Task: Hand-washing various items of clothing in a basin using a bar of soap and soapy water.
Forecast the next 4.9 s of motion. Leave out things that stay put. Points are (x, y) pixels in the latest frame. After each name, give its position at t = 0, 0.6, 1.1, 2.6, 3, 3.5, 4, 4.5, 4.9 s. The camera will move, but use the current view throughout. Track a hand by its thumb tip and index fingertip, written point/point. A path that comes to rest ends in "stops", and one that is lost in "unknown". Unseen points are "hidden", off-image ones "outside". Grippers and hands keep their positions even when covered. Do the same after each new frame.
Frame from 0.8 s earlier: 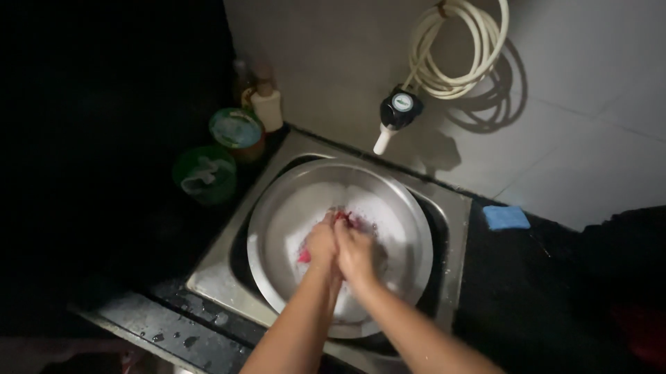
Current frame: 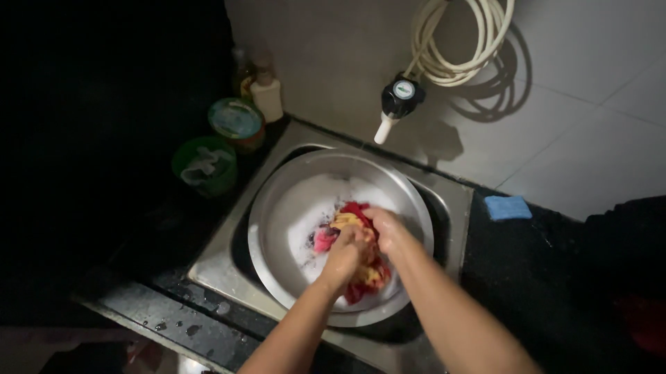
red, pink and yellow patterned cloth: (356, 241) (353, 252) (341, 248) (337, 241) (350, 240) (353, 259) (362, 258) (342, 251) (349, 280)
left hand: (364, 241)/(363, 233) (334, 226)/(344, 230) (342, 216)/(343, 219) (334, 229)/(343, 233) (361, 255)/(347, 234) (350, 232)/(358, 235) (363, 232)/(364, 229) (329, 240)/(329, 221) (345, 271)/(338, 247)
right hand: (358, 209)/(347, 212) (353, 209)/(348, 233) (359, 227)/(345, 238) (345, 238)/(339, 259) (361, 210)/(350, 208) (356, 213)/(348, 232) (365, 218)/(344, 231) (359, 250)/(365, 242) (353, 265)/(349, 246)

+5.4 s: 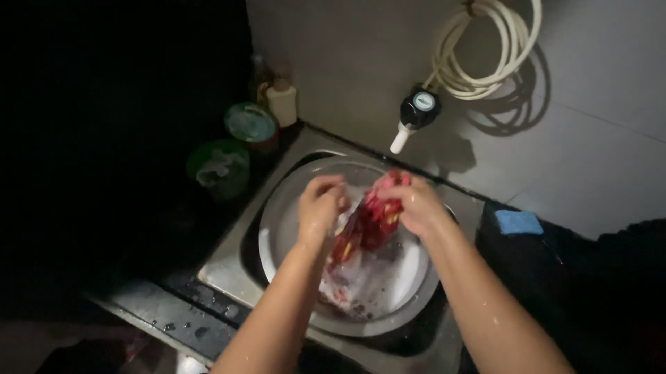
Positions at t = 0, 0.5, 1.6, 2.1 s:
red, pink and yellow patterned cloth: (369, 224) (336, 250) (378, 264) (367, 283)
left hand: (343, 193)/(343, 182) (355, 230)/(361, 233) (380, 240)/(371, 235) (356, 232)/(359, 234)
right hand: (382, 196)/(385, 186) (356, 242)/(362, 256) (373, 220)/(362, 210) (368, 218)/(362, 231)

